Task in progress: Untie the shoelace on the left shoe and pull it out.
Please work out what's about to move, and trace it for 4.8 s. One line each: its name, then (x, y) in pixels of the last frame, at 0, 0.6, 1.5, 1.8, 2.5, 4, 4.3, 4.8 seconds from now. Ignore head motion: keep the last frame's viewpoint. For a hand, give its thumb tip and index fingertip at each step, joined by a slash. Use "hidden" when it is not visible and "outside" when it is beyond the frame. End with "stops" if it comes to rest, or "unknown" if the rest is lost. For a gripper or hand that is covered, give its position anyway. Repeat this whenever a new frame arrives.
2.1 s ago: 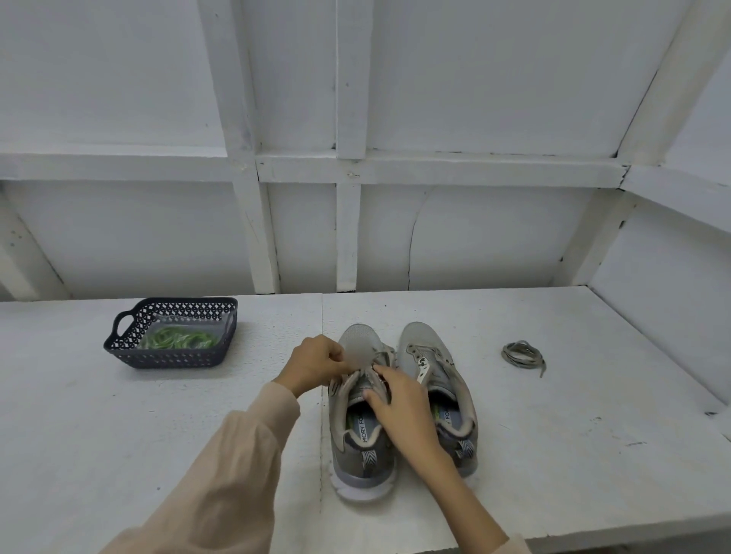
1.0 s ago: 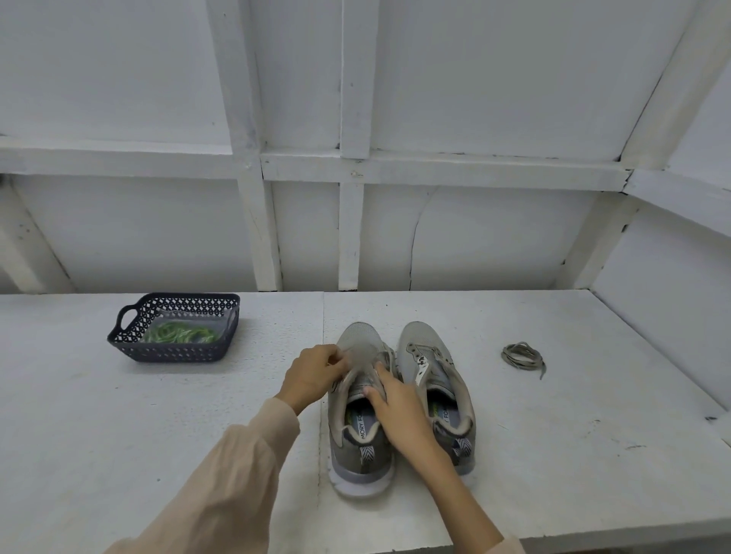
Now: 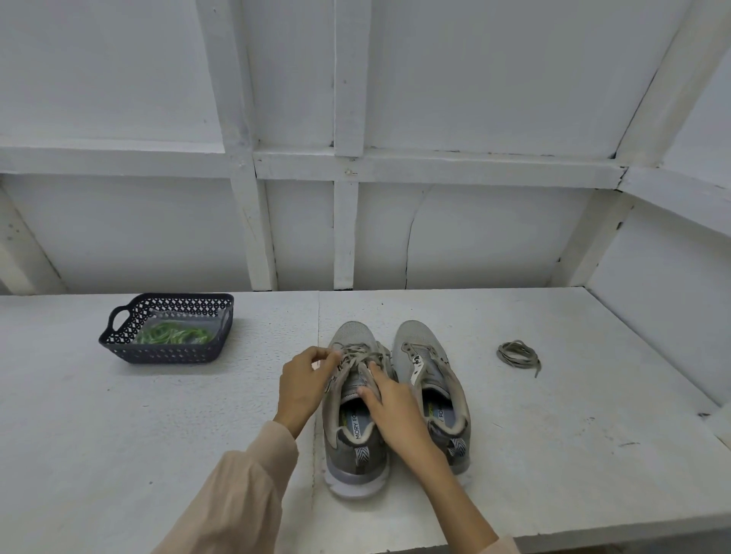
left hand: (340, 349)/(339, 357) (324, 343)/(328, 350) (346, 354)/(350, 360) (334, 340)/(332, 340) (327, 331)/(337, 336) (353, 367)/(325, 347) (358, 379)/(337, 355) (355, 381)/(338, 357)
right hand: (360, 381)/(370, 355) (360, 382)/(370, 356) (359, 382)/(369, 356) (359, 381)/(369, 354) (360, 382)/(367, 356) (364, 358)/(361, 358) stops

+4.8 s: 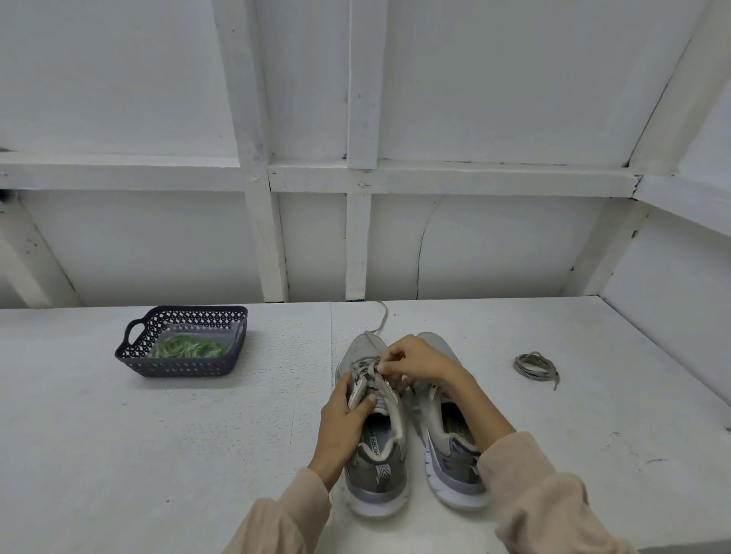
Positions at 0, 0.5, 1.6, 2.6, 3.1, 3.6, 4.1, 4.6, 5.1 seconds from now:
grey shoelace: (370, 367) (371, 367) (378, 360) (377, 368) (381, 363) (388, 364) (368, 368) (374, 373) (371, 374)
left hand: (373, 395)/(354, 370) (372, 396)/(352, 370) (373, 396)/(350, 371) (373, 397)/(354, 371) (373, 395)/(351, 371) (372, 396)/(350, 372) (362, 375)/(360, 379) (370, 371)/(347, 382) (359, 369)/(353, 371)
right hand: (380, 368)/(384, 375) (379, 368)/(384, 372) (397, 329)/(398, 340) (383, 372)/(387, 374) (393, 338)/(400, 346) (406, 325)/(406, 330) (365, 384)/(369, 371) (381, 398)/(395, 364) (384, 398)/(393, 364)

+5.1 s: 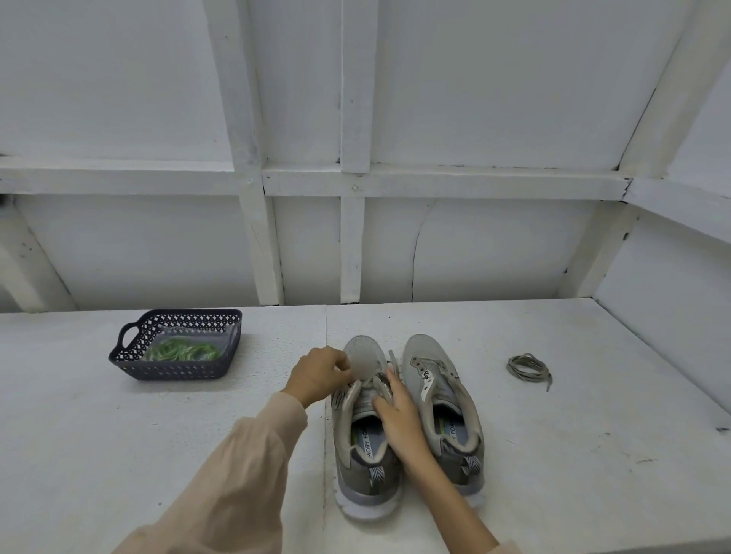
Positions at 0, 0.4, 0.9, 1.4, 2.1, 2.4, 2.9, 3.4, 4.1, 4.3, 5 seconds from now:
grey shoelace: (364, 376) (365, 368) (358, 368) (358, 364) (357, 364) (350, 360) (345, 364) (349, 366) (361, 370) stops
left hand: (352, 371)/(346, 373) (357, 364)/(348, 372) (335, 337)/(329, 349) (342, 347)/(339, 357) (337, 340)/(337, 349) (323, 336)/(326, 340) (311, 336)/(315, 340) (329, 365)/(316, 377) (362, 397)/(361, 378) stops
right hand: (377, 400)/(386, 366) (377, 401)/(385, 370) (377, 401)/(388, 370) (377, 400)/(386, 371) (378, 400)/(386, 371) (378, 399)/(386, 370) (376, 399)/(385, 370) (370, 361)/(367, 385) (369, 372)/(377, 376) (375, 372)/(378, 374) (372, 359)/(379, 367)

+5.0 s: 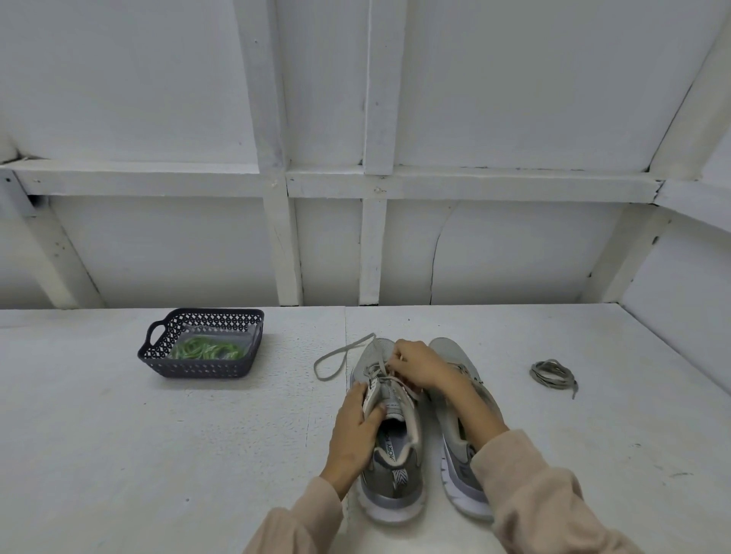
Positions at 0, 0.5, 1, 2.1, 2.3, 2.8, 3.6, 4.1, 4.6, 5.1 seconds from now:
grey shoelace: (383, 371) (385, 369) (389, 368) (394, 368) (398, 363) (391, 369) (391, 371) (396, 366) (389, 370) (389, 369)
left hand: (383, 403)/(382, 380) (387, 401)/(382, 382) (383, 402)/(375, 377) (388, 401)/(376, 379) (388, 400)/(378, 380) (387, 403)/(380, 382) (384, 403)/(379, 380) (388, 400)/(383, 382) (372, 374)/(378, 379) (372, 364)/(367, 366)
right hand: (394, 362)/(401, 371) (398, 361)/(402, 364) (407, 351)/(409, 355) (400, 368)/(404, 373) (408, 339)/(412, 351) (391, 365)/(406, 374) (396, 368)/(404, 373) (413, 339)/(413, 349) (399, 357)/(411, 342) (388, 409)/(412, 373)

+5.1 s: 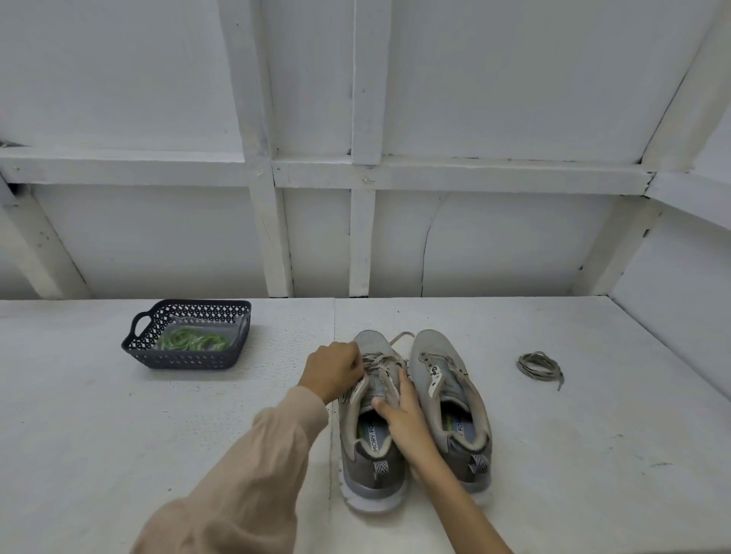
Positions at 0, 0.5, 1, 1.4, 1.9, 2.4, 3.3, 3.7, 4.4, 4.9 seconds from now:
grey shoelace: (375, 361) (374, 360) (371, 360) (369, 362) (365, 358) (362, 357) (363, 358) (362, 355) (355, 346) (347, 351)
left hand: (357, 356)/(353, 358) (357, 355)/(350, 359) (351, 352)/(349, 359) (351, 350)/(349, 358) (340, 341)/(339, 351) (350, 351)/(345, 359) (352, 356)/(351, 361) (344, 351)/(348, 355) (336, 323)/(330, 327) (302, 316)/(303, 319)

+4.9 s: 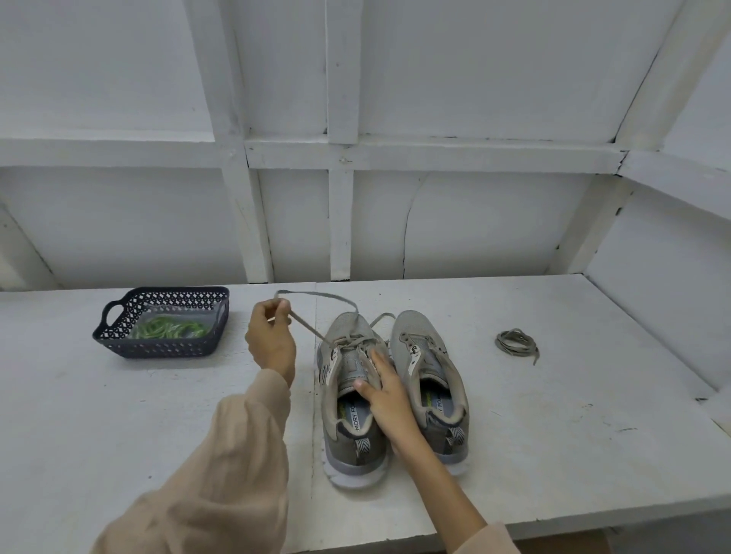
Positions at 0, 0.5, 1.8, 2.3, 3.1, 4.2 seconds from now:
grey shoelace: (328, 334) (344, 339) (352, 341) (348, 336) (356, 340) (357, 337)
left hand: (280, 300)/(281, 303) (310, 339)/(284, 335) (350, 377)/(345, 359) (351, 375)/(345, 355) stops
right hand: (356, 382)/(370, 348) (358, 328)/(360, 358) (364, 346)/(364, 343) (360, 327)/(363, 328) (377, 352)/(365, 342) (370, 328)/(367, 328)

